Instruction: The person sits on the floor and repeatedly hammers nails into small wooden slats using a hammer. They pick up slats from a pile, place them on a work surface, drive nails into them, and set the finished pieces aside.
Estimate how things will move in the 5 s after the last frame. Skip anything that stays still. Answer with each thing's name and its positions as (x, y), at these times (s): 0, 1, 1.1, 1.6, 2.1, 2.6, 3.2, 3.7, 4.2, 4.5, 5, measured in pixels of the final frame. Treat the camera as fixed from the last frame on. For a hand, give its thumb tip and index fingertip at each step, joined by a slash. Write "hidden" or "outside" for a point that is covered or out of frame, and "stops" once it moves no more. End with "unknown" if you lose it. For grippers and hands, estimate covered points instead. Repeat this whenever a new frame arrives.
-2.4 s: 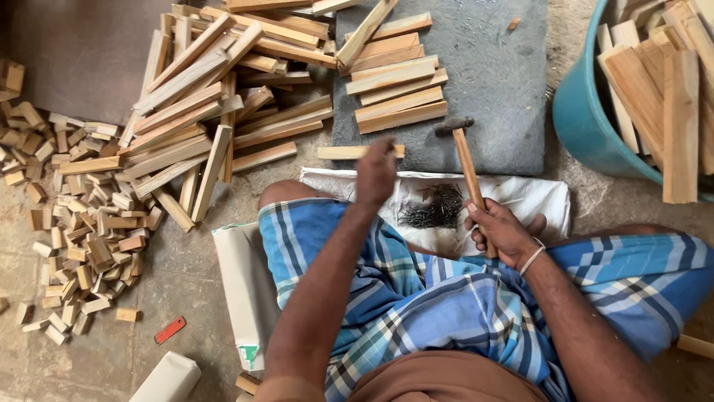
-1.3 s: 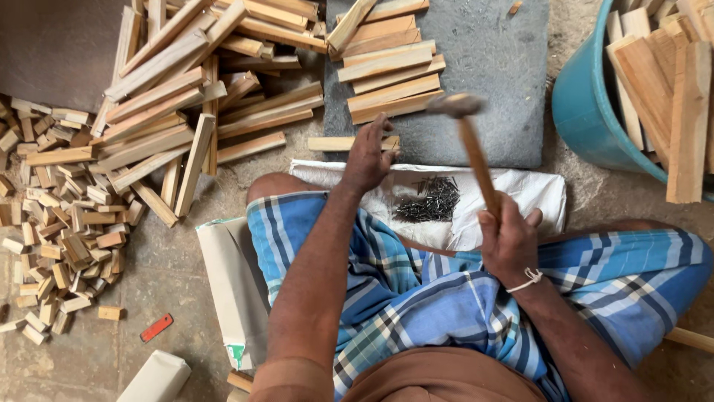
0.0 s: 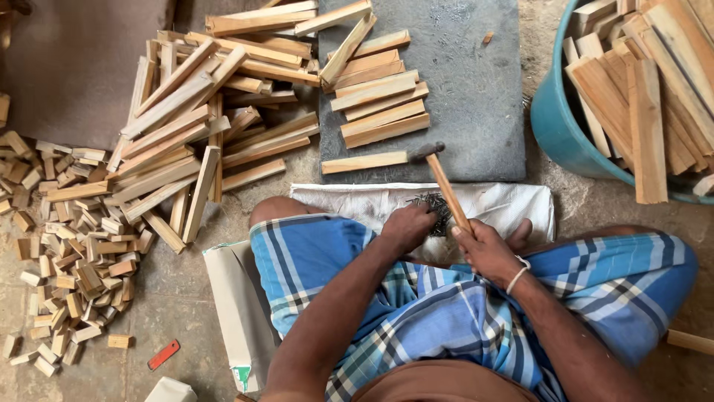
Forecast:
wooden-handled hammer: (446, 190) (462, 183) (462, 184) (453, 182) (454, 177) (451, 179) (473, 178) (478, 174) (448, 192) (460, 187) (461, 187)
pale wooden slat: (365, 162) (365, 162) (365, 162) (354, 167) (351, 165) (352, 165) (353, 12) stops
orange-sided wooden slat: (373, 95) (373, 95) (373, 95) (373, 95) (373, 95) (373, 95) (378, 93) (388, 162) (366, 168) stops
left hand: (427, 223)/(432, 219) (376, 161)/(381, 158) (371, 169)/(375, 164) (398, 165)/(392, 146) (400, 168)/(388, 143) (390, 171)/(395, 154) (383, 114)/(379, 97) (404, 167)/(401, 157) (433, 221)/(435, 219) (384, 165)/(387, 160) (406, 159)/(402, 142)
right hand: (454, 231)/(456, 240) (464, 222)/(465, 231) (462, 221)/(461, 229) (460, 219)/(466, 222) (468, 220)/(476, 209) (464, 221)/(473, 214) (469, 215)/(472, 227) (477, 212)/(478, 224) (457, 232)/(456, 239) (462, 223)/(465, 234) (461, 221)/(463, 234)

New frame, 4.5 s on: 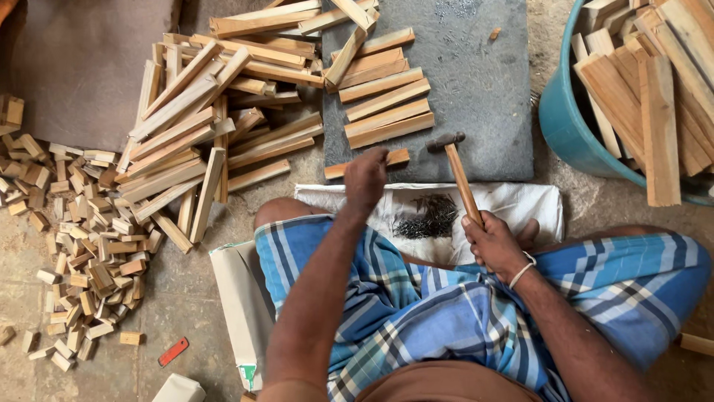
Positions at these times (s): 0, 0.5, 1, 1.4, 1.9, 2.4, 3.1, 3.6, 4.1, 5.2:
wooden-handled hammer: (462, 183) (463, 184) (449, 181) (476, 195) (486, 184) (484, 183) (449, 191) (463, 186) (462, 185) (450, 176)
left hand: (386, 161)/(389, 156) (408, 155)/(404, 137) (410, 154)/(403, 136) (390, 158)/(391, 131) (399, 136)/(390, 117) (391, 182)/(391, 179) (434, 223)/(438, 217) (376, 155)/(380, 151) (404, 155)/(401, 138) (407, 157)/(399, 144)
right hand: (463, 220)/(467, 231) (462, 217)/(464, 230) (465, 216)/(478, 210) (470, 214)/(476, 187) (484, 224)/(486, 237) (481, 218)/(482, 229) (453, 224)/(458, 235) (463, 219)/(467, 232) (461, 220)/(466, 234) (464, 214)/(475, 205)

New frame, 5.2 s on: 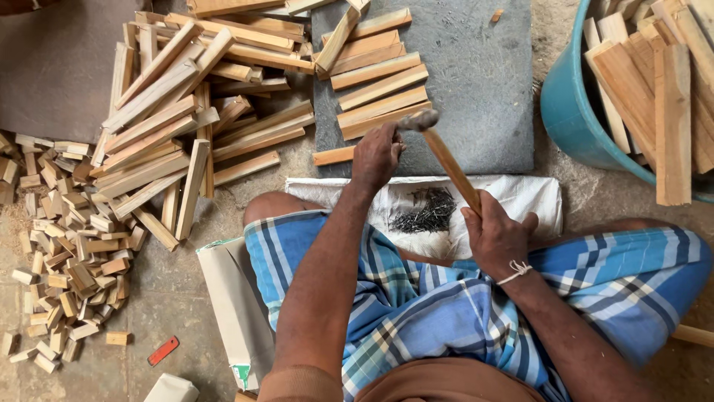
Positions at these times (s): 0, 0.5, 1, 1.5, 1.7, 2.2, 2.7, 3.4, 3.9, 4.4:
wooden-handled hammer: (451, 169) (505, 182) (487, 179) (482, 180) (481, 178) stops
orange-sided wooden slat: (355, 153) (356, 152) (346, 159) (342, 57) (342, 57) (342, 57) (342, 57) (359, 12) stops
two-tone wooden slat: (376, 70) (376, 70) (376, 70) (378, 69) (377, 68) (380, 78) (389, 158) (389, 158) (389, 158) (392, 137)
yellowish wooden slat: (339, 38) (339, 38) (339, 38) (339, 38) (339, 38) (339, 38) (339, 38) outside outside outside
orange-brown wooden slat: (367, 58) (367, 58) (367, 58) (367, 58) (367, 58) (367, 58) (367, 58) (367, 30) stops
left hand: (404, 147)/(396, 134) (396, 157)/(384, 119) (370, 164)/(384, 149) (369, 85)/(372, 71) (364, 87)/(374, 75) (373, 83)/(381, 75) (366, 111)/(352, 88) (358, 24)/(363, 4) (410, 176)/(413, 165) (390, 116)/(401, 120)
right hand: (465, 208)/(476, 199) (490, 215)/(498, 207) (484, 218)/(485, 218) (476, 217)/(477, 220) (473, 216)/(474, 220) (468, 215)/(472, 214) (468, 215)/(471, 210) (468, 217)/(471, 211) (475, 210)/(475, 202) (474, 209)/(473, 201)

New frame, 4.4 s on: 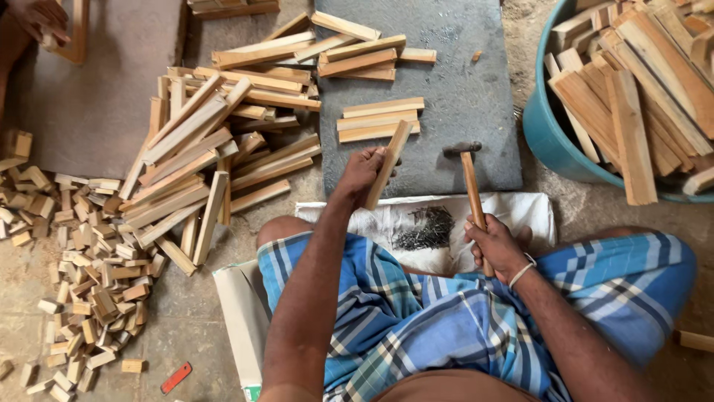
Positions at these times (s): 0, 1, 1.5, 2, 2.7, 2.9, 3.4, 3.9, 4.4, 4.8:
wooden-handled hammer: (473, 194) (447, 198) (457, 195) (457, 194) (458, 179) (470, 197) (468, 190) (460, 213) (452, 198) (460, 195)
two-tone wooden slat: (388, 164) (362, 173) (362, 173) (360, 176) (359, 174) (359, 174) (363, 138) (364, 180) stops
left hand: (386, 146)/(396, 150) (432, 231)/(430, 217) (386, 170)/(386, 157) (396, 163)/(392, 148) (387, 164)/(387, 146) (382, 162)/(380, 139) (376, 137)/(369, 132) (400, 204)/(397, 193) (425, 232)/(422, 230) (378, 184)/(380, 181)
right hand: (468, 227)/(467, 220) (454, 232)/(451, 233) (456, 229)/(453, 229) (455, 230)/(455, 229) (470, 224)/(479, 207) (467, 223)/(475, 208) (471, 224)/(473, 236) (472, 253)/(469, 249) (458, 234)/(455, 236) (455, 226)/(457, 235)

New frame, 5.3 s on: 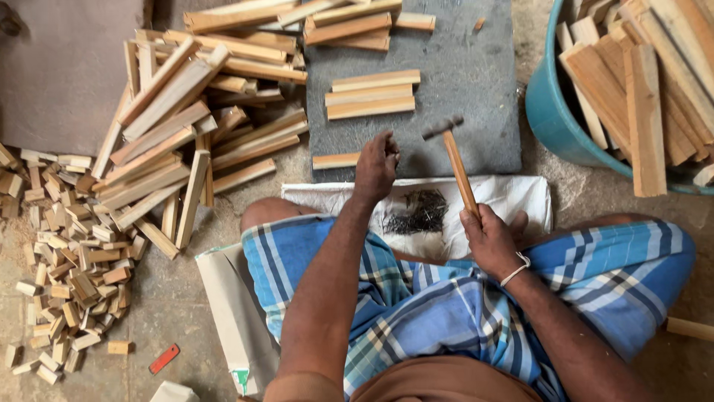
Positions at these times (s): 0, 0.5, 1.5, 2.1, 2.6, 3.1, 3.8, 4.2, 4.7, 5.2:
wooden-handled hammer: (461, 173) (450, 176) (471, 171) (470, 168) (468, 166) (443, 173) (457, 172) (456, 170) (443, 166) (438, 160)
two-tone wooden slat: (355, 160) (353, 160) (353, 154) (352, 45) stops
tan wooden slat: (370, 108) (370, 108) (370, 108) (377, 133) (373, 143) (357, 147) stops
left hand: (394, 154)/(392, 133) (397, 156)/(394, 132) (380, 162)/(393, 143) (373, 152)/(372, 132) (366, 153)/(369, 148) (424, 217)/(429, 212) (382, 151)/(380, 137) (398, 143)/(390, 121) (399, 141)/(392, 121) (396, 148)/(382, 117)
right hand: (459, 211)/(464, 222) (466, 219)/(475, 213) (476, 209)/(476, 220) (470, 207)/(473, 218) (467, 209)/(466, 205) (450, 213)/(453, 219) (457, 207)/(459, 216) (458, 203)/(462, 218) (456, 201)/(468, 193) (456, 201)/(469, 193)

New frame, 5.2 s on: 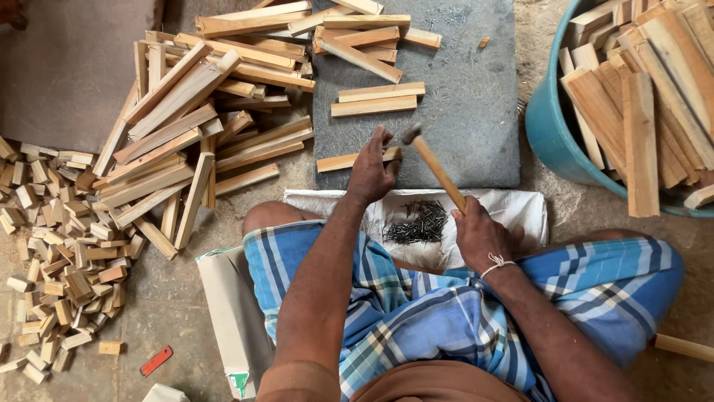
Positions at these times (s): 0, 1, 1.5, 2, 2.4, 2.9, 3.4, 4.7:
wooden-handled hammer: (438, 173) (440, 190) (454, 181) (453, 184) (453, 183) (444, 179) (435, 175) (465, 182)
tan wooden slat: (358, 159) (354, 160) (354, 160) (354, 160) (353, 163) (353, 163) (354, 162) (351, 67)
tan wooden slat: (374, 106) (374, 106) (374, 106) (374, 106) (374, 106) (374, 106) (374, 106) (390, 159)
left hand: (398, 159)/(385, 129) (423, 229)/(430, 224) (417, 224)/(425, 221) (381, 163)/(382, 158) (396, 155)/(393, 139) (395, 158)/(392, 140) (388, 160)/(385, 132) (372, 167)/(373, 163)
right hand: (456, 213)/(468, 206) (451, 228)/(452, 236) (456, 217)/(458, 228) (453, 218)/(452, 225) (453, 216)/(457, 229) (458, 217)/(467, 212) (452, 214)/(462, 208) (462, 217)/(464, 230)

